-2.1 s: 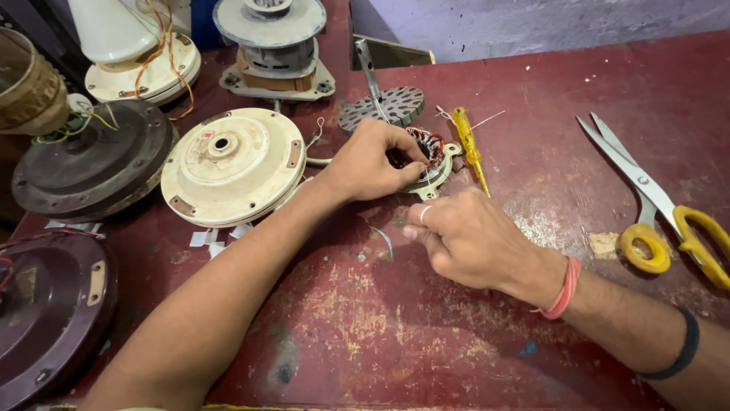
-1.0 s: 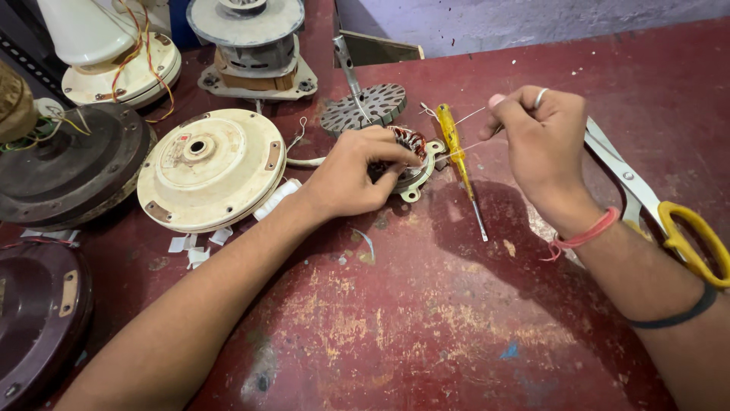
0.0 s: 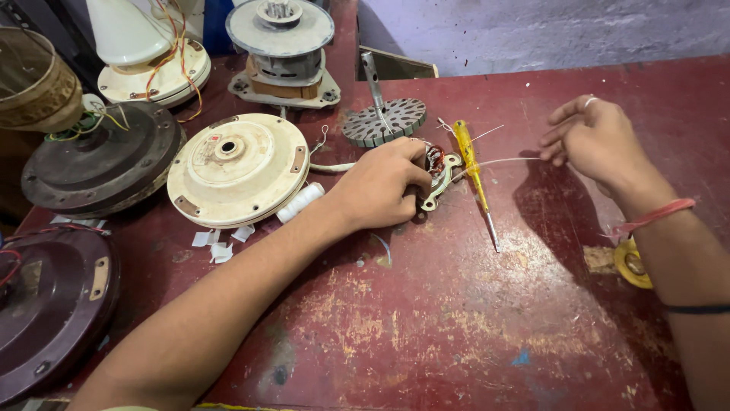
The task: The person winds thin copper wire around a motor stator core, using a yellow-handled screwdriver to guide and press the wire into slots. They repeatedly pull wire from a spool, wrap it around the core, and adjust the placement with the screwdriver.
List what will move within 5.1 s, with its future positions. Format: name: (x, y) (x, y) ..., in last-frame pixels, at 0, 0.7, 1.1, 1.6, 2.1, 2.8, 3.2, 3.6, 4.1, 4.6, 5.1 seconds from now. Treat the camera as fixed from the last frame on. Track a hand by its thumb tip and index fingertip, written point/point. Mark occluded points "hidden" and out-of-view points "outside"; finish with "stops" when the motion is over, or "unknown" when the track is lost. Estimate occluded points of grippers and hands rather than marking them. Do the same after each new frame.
white lacing thread with wire tip: (506, 160) (464, 158) (467, 153) (484, 143) (483, 192) (450, 173) (445, 175) (442, 186) (477, 207) (437, 181) (475, 212)
left hand: (412, 195)/(426, 192) (456, 153)/(454, 139) (461, 157)/(458, 150) (443, 144)/(456, 124) (463, 274)/(481, 259) (404, 163)/(414, 156) (406, 172)/(422, 160) (405, 175)/(420, 162) (408, 178)/(423, 164) stops
right hand: (574, 135)/(552, 121) (487, 135)/(511, 70) (474, 159)/(497, 87) (511, 106)/(505, 112) (483, 136)/(476, 142) (455, 161)/(457, 162) (448, 161)/(456, 167) (449, 177)/(450, 171) (461, 166)/(467, 170) (446, 174)/(452, 175) (453, 173)/(455, 169)

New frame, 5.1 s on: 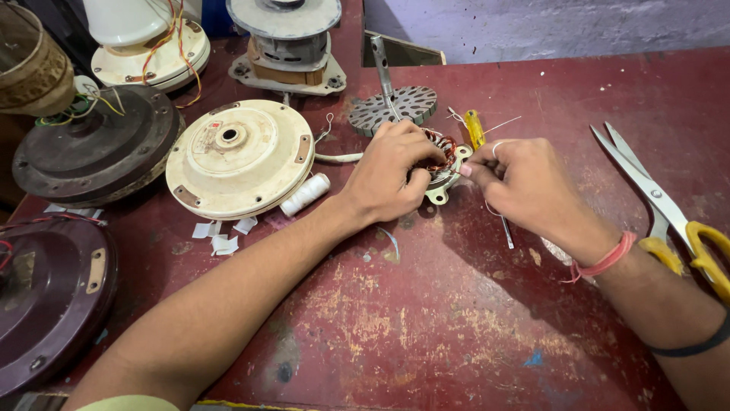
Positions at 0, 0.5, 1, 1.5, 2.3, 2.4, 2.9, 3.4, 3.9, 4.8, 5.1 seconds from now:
white lacing thread with wire tip: (487, 205) (489, 203) (458, 169) (452, 174) (452, 173) (450, 172) (451, 175) (472, 161) (458, 167) (481, 158) (504, 157)
left hand: (421, 174)/(437, 160) (420, 173)/(436, 160) (420, 172)/(437, 158) (420, 170)/(438, 154) (424, 166)/(438, 157) (426, 166)/(440, 154) (438, 153)/(436, 144) (445, 156)/(445, 145) (437, 157)/(447, 137) (414, 157)/(421, 125) (414, 158)/(422, 133)
right hand: (465, 166)/(467, 161) (473, 169)/(470, 167) (472, 162)/(472, 159) (453, 167)/(462, 157) (461, 173)/(461, 170) (459, 169)/(461, 170) (464, 172)/(466, 168) (483, 155)/(457, 141) (468, 156)/(464, 156) (501, 133)/(502, 154) (565, 98)/(557, 142)

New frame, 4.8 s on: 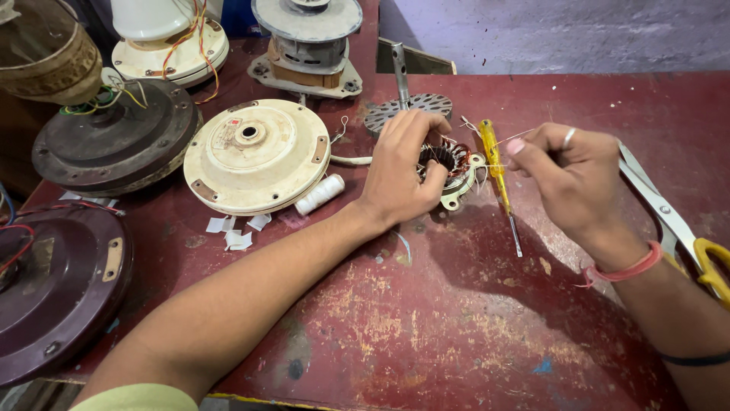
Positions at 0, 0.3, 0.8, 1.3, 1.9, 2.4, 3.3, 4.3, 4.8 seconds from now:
white lacing thread with wire tip: (495, 166) (519, 166) (579, 143) (546, 171) (510, 211) (604, 131) (553, 176) (474, 193) (461, 197)
left hand: (431, 161)/(440, 131) (431, 163)/(440, 139) (445, 168)/(451, 148) (460, 183)/(465, 159) (459, 180)/(457, 169) (458, 181)/(463, 163) (461, 175)/(467, 164) (452, 171)/(453, 167) (444, 177)/(462, 154)
right hand: (517, 142)/(516, 163) (582, 111)/(571, 153) (662, 98)/(641, 131) (676, 191)/(675, 210) (668, 250)/(633, 291) (677, 119)/(641, 125) (576, 203)/(593, 165) (438, 258)/(436, 257) (419, 276)/(449, 278)

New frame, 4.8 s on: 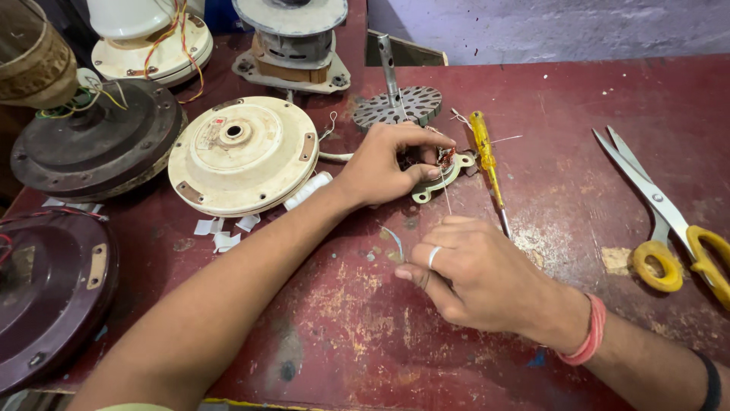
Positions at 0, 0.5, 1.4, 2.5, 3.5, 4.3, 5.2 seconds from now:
white lacing thread with wire tip: (446, 194) (448, 188) (395, 294) (395, 294) (395, 294) (395, 294) (387, 286)
left hand: (431, 172)/(449, 148) (432, 164)/(443, 154) (434, 167)/(434, 149) (424, 161)/(429, 157) (444, 172)/(433, 166) (415, 151)/(427, 142) (406, 139)/(413, 138)
right hand: (405, 276)/(437, 278) (409, 276)/(433, 274) (414, 356)/(461, 324) (456, 188)/(449, 176) (461, 176)/(454, 164) (489, 158)/(473, 154) (425, 234)/(406, 226)

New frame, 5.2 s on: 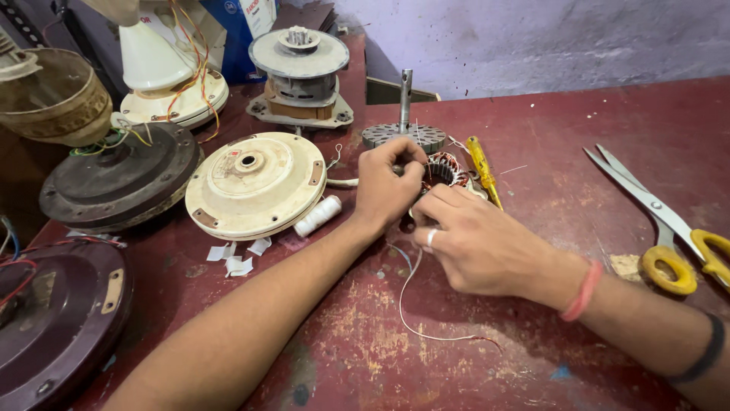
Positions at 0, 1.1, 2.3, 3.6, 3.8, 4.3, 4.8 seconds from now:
white lacing thread with wire tip: (403, 297) (447, 268) (432, 293) (498, 292) stops
left hand: (412, 160)/(419, 159) (438, 190)/(436, 184) (442, 201)/(443, 194) stops
right hand: (437, 248)/(418, 240) (462, 267)/(449, 252) (467, 299)/(440, 280) (497, 217)/(490, 227) (479, 190)/(474, 175) (464, 194)/(458, 187) (460, 194)/(457, 183)

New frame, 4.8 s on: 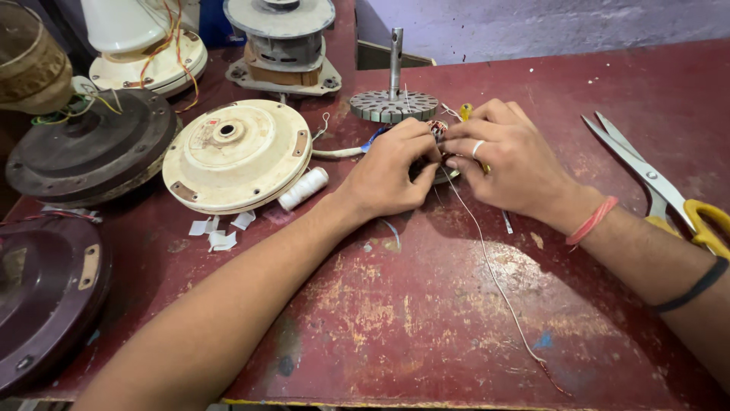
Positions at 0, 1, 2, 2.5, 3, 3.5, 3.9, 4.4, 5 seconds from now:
white lacing thread with wire tip: (488, 265) (488, 265) (442, 188) (442, 235) (546, 125) (510, 151) (457, 170) (454, 172) (452, 162)
left hand: (431, 168)/(430, 160) (419, 155)/(421, 148) (432, 167)/(426, 160) (432, 172)/(428, 165) (430, 170)/(425, 166) (439, 181)/(448, 158) (413, 163)/(425, 147) (425, 163)/(433, 150) (424, 165)/(437, 156)
right hand: (451, 163)/(449, 151) (481, 196)/(450, 190) (449, 276)/(435, 276) (459, 224)/(475, 245) (693, 56)/(673, 68) (597, 70)/(587, 94) (465, 181)/(473, 194) (466, 171)/(461, 186) (462, 159)/(462, 176)

